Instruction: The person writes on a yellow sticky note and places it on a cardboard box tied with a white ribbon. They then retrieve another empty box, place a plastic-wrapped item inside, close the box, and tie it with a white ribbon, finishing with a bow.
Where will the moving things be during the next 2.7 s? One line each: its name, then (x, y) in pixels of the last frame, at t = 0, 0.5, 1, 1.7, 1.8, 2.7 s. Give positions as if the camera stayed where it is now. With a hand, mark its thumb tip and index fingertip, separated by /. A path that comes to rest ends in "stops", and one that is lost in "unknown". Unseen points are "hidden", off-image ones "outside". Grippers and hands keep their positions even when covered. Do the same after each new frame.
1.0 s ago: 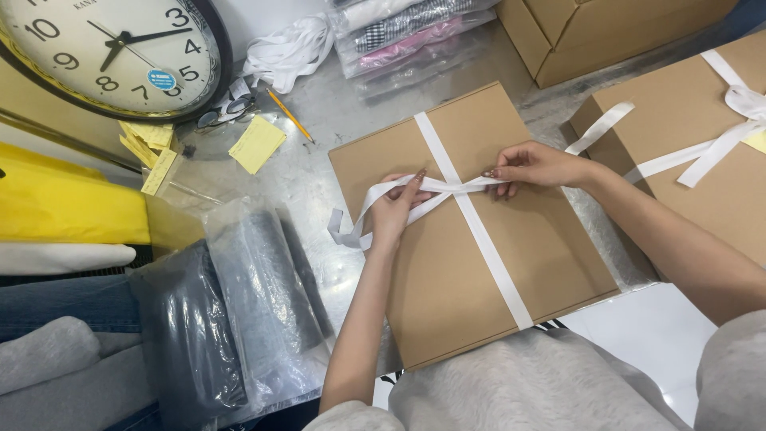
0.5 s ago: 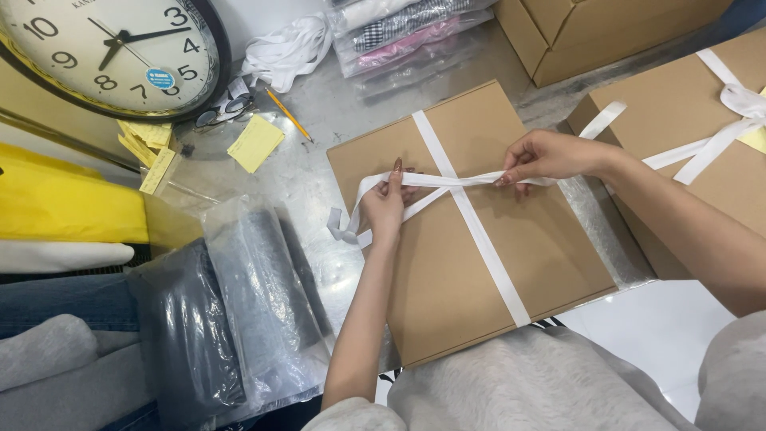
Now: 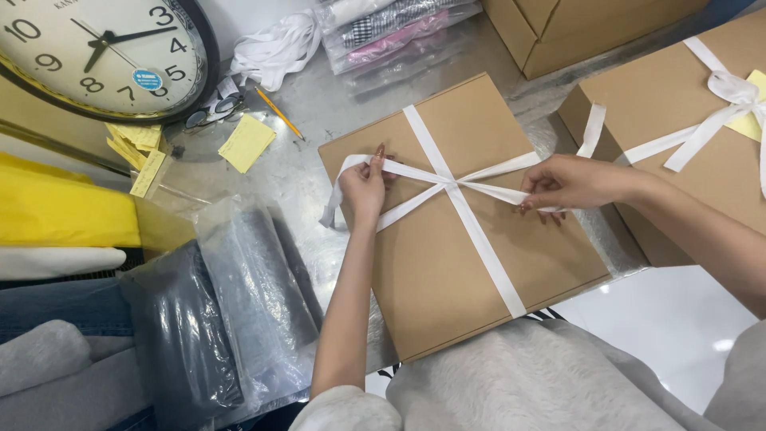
flat brown cardboard box: (454, 212) (454, 212) (444, 211) (436, 188) (435, 186) (429, 187)
white ribbon: (449, 183) (451, 181) (452, 191) (424, 166) (421, 168) (419, 180)
left hand: (377, 159)/(383, 164) (383, 126)/(378, 136) (407, 123)/(395, 130) (341, 157)/(334, 165) (336, 178)/(330, 186) (336, 197)/(333, 208)
right hand: (527, 210)/(527, 215) (525, 241)/(534, 248) (518, 265)/(526, 286) (519, 178)/(522, 190) (515, 161)/(517, 172) (519, 180)/(517, 182)

